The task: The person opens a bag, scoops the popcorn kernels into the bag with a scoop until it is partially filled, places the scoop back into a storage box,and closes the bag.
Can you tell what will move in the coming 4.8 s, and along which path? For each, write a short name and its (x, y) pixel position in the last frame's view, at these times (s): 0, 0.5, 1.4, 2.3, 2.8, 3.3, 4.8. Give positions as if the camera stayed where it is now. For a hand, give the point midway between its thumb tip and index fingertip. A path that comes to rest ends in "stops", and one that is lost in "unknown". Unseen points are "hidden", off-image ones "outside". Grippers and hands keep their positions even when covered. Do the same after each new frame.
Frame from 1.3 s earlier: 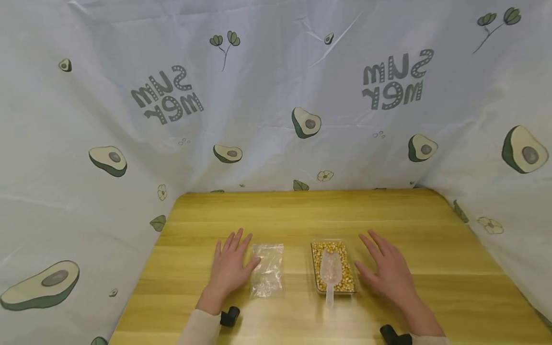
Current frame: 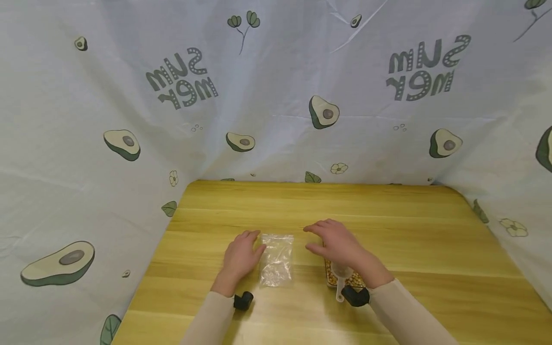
small clear zip bag: (277, 260) (277, 260) (276, 260) (275, 263) (284, 258) (295, 257) (307, 263)
left hand: (272, 240) (274, 239) (277, 241) (276, 238) (282, 234) (294, 233) (317, 240)
right hand: (316, 240) (304, 241) (302, 243) (301, 241) (309, 237) (322, 239) (327, 253)

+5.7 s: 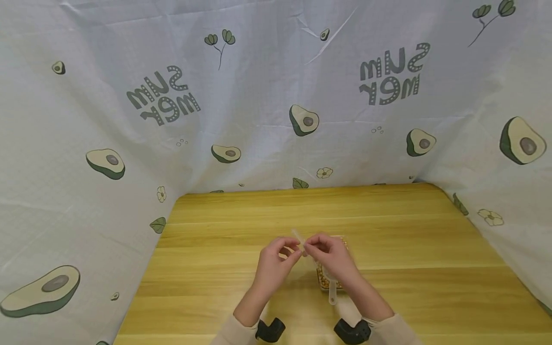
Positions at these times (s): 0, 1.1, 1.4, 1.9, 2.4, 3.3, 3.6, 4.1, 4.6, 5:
left hand: (312, 250) (317, 255) (317, 255) (315, 257) stops
right hand: (315, 248) (313, 254) (314, 255) (316, 255) (313, 257) (313, 259) stops

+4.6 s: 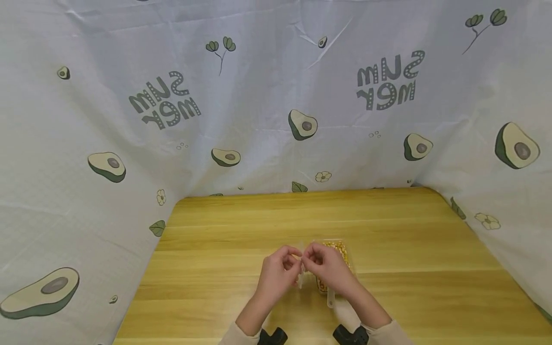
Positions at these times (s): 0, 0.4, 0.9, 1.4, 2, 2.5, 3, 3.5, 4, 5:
left hand: (313, 262) (313, 261) (313, 261) (308, 257) (303, 259) (297, 260) (304, 257) (309, 249) (304, 255) (293, 254)
right hand: (312, 263) (314, 264) (316, 265) (322, 259) (322, 264) (328, 257) (322, 256) (317, 259) (317, 257) (314, 259)

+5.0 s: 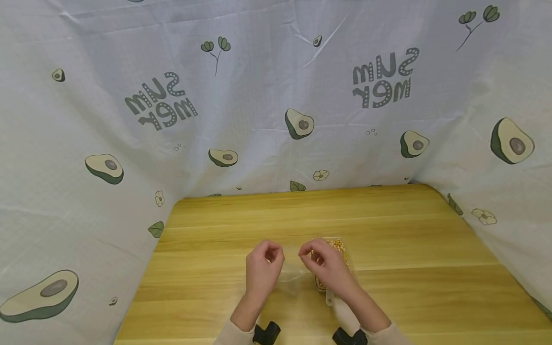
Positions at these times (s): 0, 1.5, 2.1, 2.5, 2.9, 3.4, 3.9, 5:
translucent plastic scoop: (329, 294) (329, 294) (329, 294) (329, 294) (329, 294) (329, 294) (329, 294) (342, 270)
right hand: (311, 257) (307, 260) (321, 255) (340, 252) (360, 258) (364, 267) (365, 270) (373, 262)

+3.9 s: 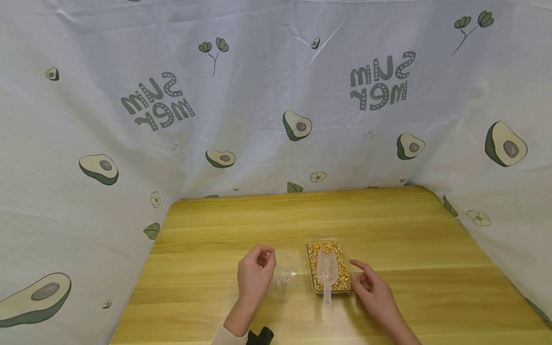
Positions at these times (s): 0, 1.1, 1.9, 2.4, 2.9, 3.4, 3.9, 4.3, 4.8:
translucent plastic scoop: (328, 272) (339, 271) (344, 271) (343, 269) (344, 269) (344, 269) (342, 266) stops
right hand: (362, 271) (369, 263) (365, 252) (360, 250) (370, 256) (371, 261) (365, 255) (364, 253) (367, 251)

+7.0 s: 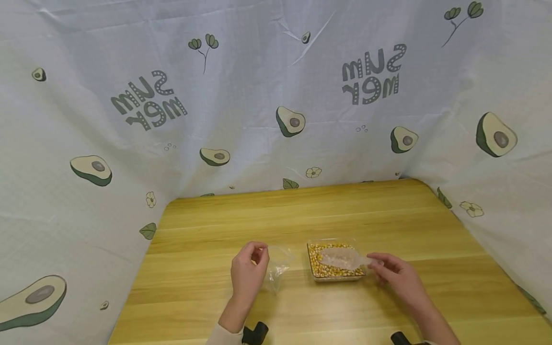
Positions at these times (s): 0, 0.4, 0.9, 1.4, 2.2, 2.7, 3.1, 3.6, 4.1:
translucent plastic scoop: (346, 258) (351, 256) (366, 254) (363, 254) (347, 259) stops
right hand: (382, 261) (387, 256) (400, 250) (396, 249) (378, 256) stops

